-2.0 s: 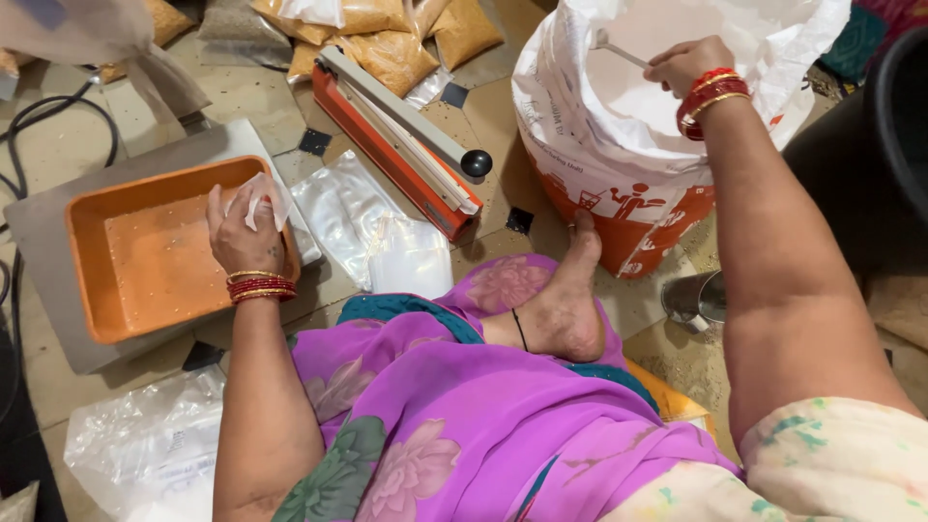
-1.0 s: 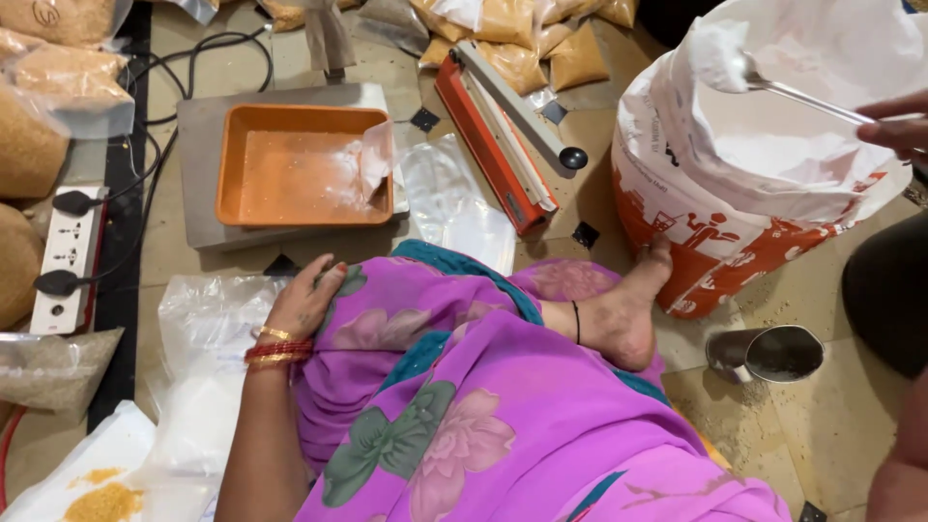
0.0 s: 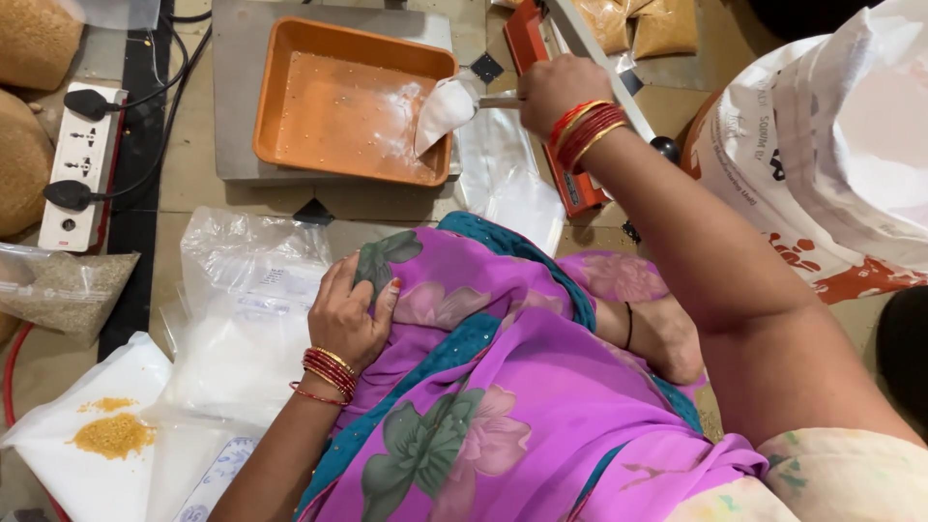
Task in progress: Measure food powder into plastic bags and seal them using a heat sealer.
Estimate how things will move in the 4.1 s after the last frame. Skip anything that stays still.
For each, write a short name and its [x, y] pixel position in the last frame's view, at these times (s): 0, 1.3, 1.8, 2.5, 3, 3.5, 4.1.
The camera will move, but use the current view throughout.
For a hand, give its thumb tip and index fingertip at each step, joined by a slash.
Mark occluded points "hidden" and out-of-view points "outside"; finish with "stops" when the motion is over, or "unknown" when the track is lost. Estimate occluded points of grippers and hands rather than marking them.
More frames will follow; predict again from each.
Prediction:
metal spoon: [490, 101] [850, 155] [890, 136] outside [595, 91] [482, 82] [559, 75]
left hand: [396, 283]/[372, 294] [397, 307]/[368, 307] [392, 310]/[362, 309] [383, 310]/[354, 313] [394, 310]/[363, 314] [399, 312]/[368, 317] [397, 310]/[367, 308]
right hand: [530, 99]/[531, 103] [889, 172]/[900, 169] unknown

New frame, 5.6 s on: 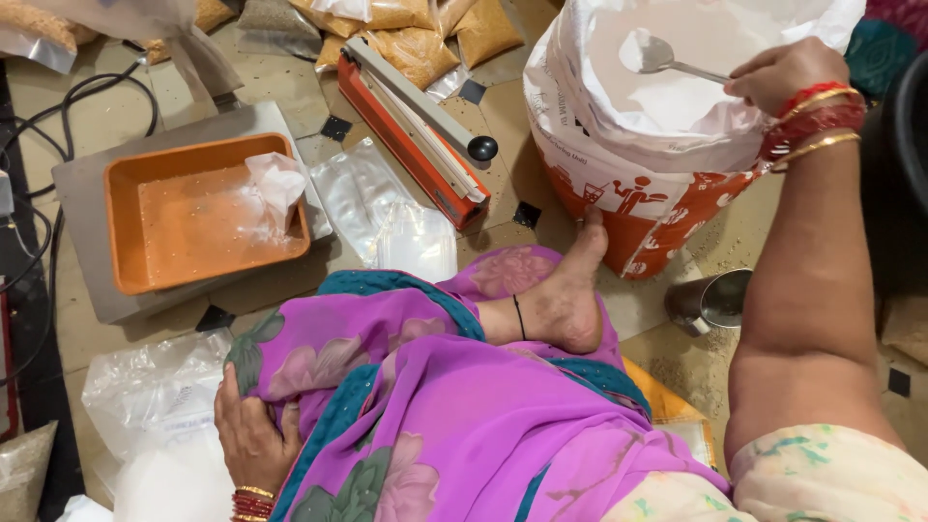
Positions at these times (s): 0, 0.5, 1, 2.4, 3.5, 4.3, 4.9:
metal spoon: [692, 70] [712, 78] [573, 59] [326, 160] hidden [635, 94] [635, 94]
small plastic bag of white powder: [277, 186] [277, 186] [277, 186] [277, 186] [277, 186] [266, 159] [392, 206]
left hand: [292, 402]/[264, 410] [300, 402]/[273, 407] [304, 399]/[276, 408] [314, 390]/[284, 393] [304, 316]/[299, 290] [267, 181]/[251, 178] [360, 200]/[363, 206]
right hand: [728, 89]/[737, 81] [766, 93]/[771, 87] [642, 68]/[641, 56] [395, 157]/[395, 143] [663, 99]/[676, 70] [425, 246]/[412, 226] [418, 212]/[424, 210]

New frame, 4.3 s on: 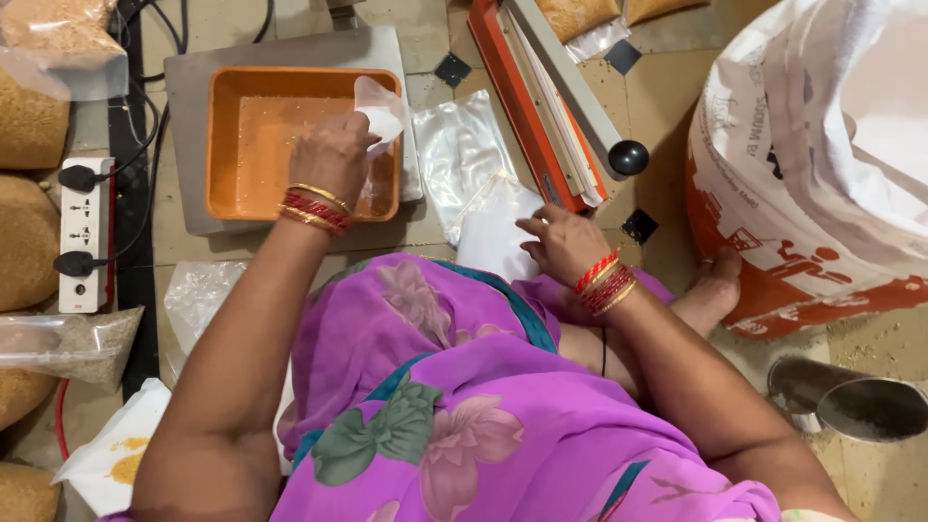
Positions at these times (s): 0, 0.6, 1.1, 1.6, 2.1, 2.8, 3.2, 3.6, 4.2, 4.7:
small plastic bag of white powder: [378, 119] [499, 195] [501, 195] [502, 198] [531, 186] [533, 161] [529, 158] stops
orange and grey heat sealer: [547, 99] [547, 99] [547, 99] [547, 99] [547, 99] [547, 99] [547, 99] [531, 115] [526, 109] [523, 110]
left hand: [375, 145]/[359, 138] [465, 180]/[466, 185] [477, 191]/[477, 196] [477, 189]/[472, 190] [517, 161]/[511, 128] [519, 144]/[516, 163] [519, 138]/[513, 151] [520, 134]/[512, 149] [529, 151]/[516, 155] [531, 158]/[512, 161]
right hand: [525, 250]/[517, 224] [528, 211]/[535, 210] [514, 206]/[528, 196] [529, 200]/[533, 195] [552, 181]/[565, 180] [571, 154]/[593, 144] [634, 100]/[627, 97] [588, 135]/[594, 121] [596, 127]/[601, 130] [596, 128]/[601, 139]

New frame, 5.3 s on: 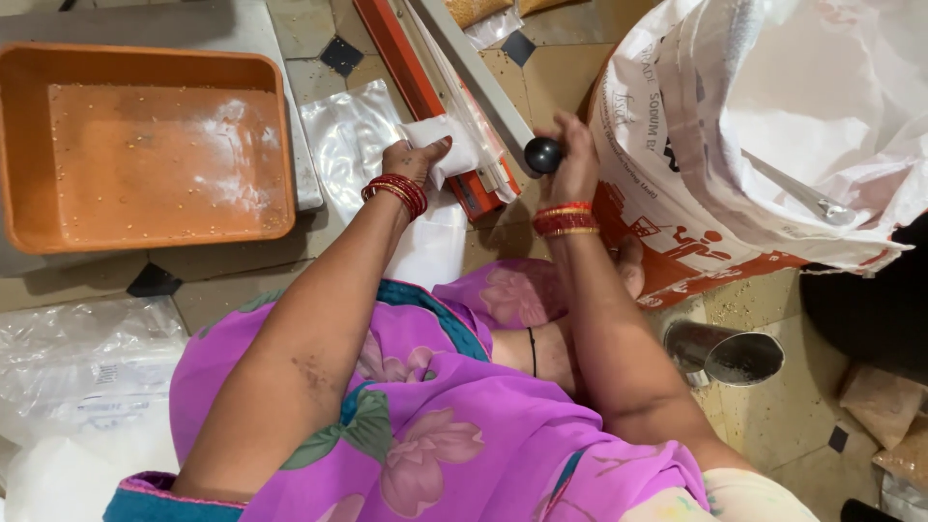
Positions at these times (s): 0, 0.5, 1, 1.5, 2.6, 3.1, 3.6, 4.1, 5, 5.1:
small plastic bag of white powder: [445, 146] [441, 155] [431, 189] [433, 178] [423, 244] [424, 233] stops
empty clear plastic bag: hidden hidden hidden hidden hidden hidden hidden [381, 167] [422, 184] [421, 176]
orange and grey heat sealer: [442, 90] [460, 80] stops
left hand: [449, 138]/[434, 148] [442, 160]/[426, 158] [424, 192]/[413, 182] [429, 185]/[422, 175] [355, 115]/[337, 117] [304, 101]/[294, 101] [313, 108]/[299, 99] [323, 107]/[310, 98] [393, 145]/[394, 147] [393, 146]/[397, 146]
right hand: [558, 132]/[542, 135] [458, 167]/[449, 175] [437, 192]/[435, 178] [438, 187]/[438, 171] [425, 223]/[434, 233] [414, 65]/[406, 52] [422, 238]/[428, 191] [422, 245]/[424, 196] [444, 161]/[449, 157] [445, 147]/[448, 144]

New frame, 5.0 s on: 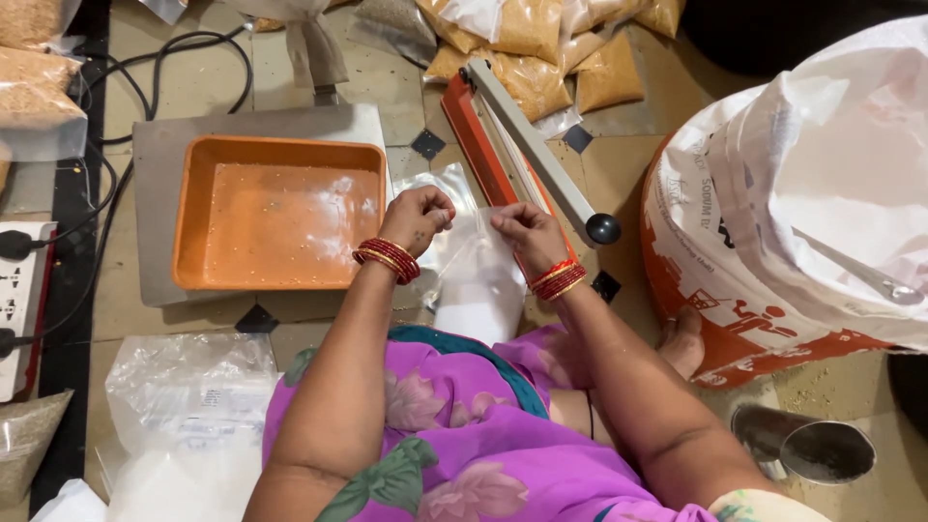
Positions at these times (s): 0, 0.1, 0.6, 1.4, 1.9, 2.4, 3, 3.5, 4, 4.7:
metal spoon: [853, 265] [853, 265] [853, 265] [853, 265] [763, 203] [835, 162] [800, 157] [840, 151] [808, 186] [795, 178]
empty clear plastic bag: [473, 246] [472, 240] [478, 241] [482, 208] [444, 205] [445, 197] [453, 183] stops
left hand: [447, 213]/[449, 214] [448, 213]/[451, 214] [466, 220]/[442, 222] [451, 197]/[443, 210] [442, 197]/[439, 178] [438, 205]/[438, 161] [439, 206]/[440, 149] [438, 206]/[438, 149] [438, 206]/[442, 152] [440, 208]/[452, 160]
right hand: [493, 225]/[497, 221] [494, 213]/[497, 210] [491, 200]/[489, 204] [533, 223]/[535, 214] [777, 208]/[801, 185] [859, 179]/[854, 182] [818, 175]/[823, 171] [853, 174]/[849, 179] [830, 201]/[827, 211] [815, 195]/[813, 202]

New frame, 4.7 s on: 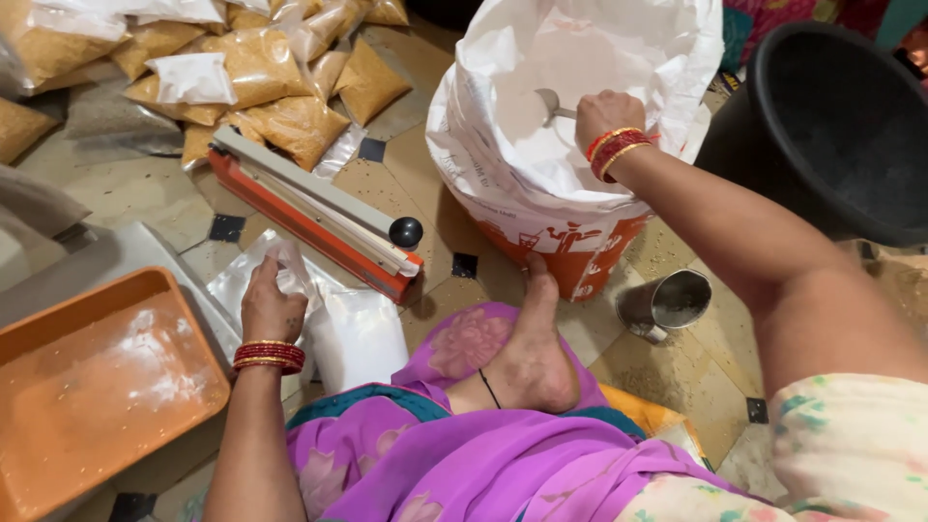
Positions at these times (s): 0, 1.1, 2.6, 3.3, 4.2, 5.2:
metal spoon: [567, 112] [551, 101] [581, 49] [554, 68] [519, 110] [540, 109]
empty clear plastic bag: [290, 270] [286, 273] [293, 277] [292, 277] [298, 289] [289, 284]
left hand: [294, 294]/[279, 246] [289, 301]/[270, 251] [290, 302]/[270, 254] [290, 301]/[277, 253] [294, 310]/[282, 264] [284, 312]/[269, 262]
right hand: [590, 116]/[592, 121] [577, 112]/[587, 114] [608, 65]/[618, 62] [584, 78]/[587, 78] [553, 127]/[553, 124] [574, 116]/[575, 120]

